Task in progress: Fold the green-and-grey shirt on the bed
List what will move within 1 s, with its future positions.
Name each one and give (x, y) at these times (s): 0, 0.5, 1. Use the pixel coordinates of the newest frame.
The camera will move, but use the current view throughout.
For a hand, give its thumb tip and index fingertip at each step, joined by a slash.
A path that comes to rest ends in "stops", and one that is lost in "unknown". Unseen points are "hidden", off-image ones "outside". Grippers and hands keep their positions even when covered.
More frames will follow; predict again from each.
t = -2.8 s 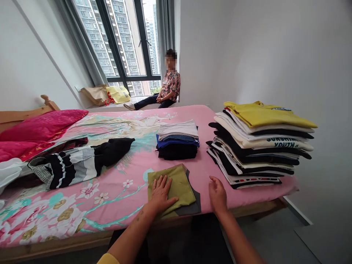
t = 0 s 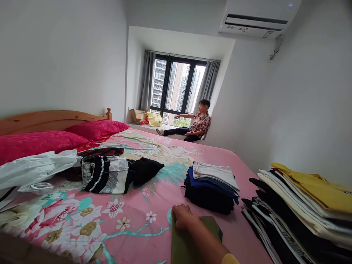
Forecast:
green-and-grey shirt: (194, 239) (187, 231) (168, 220)
right hand: (180, 225)/(174, 217) (193, 195)/(188, 194) (199, 223)/(194, 220)

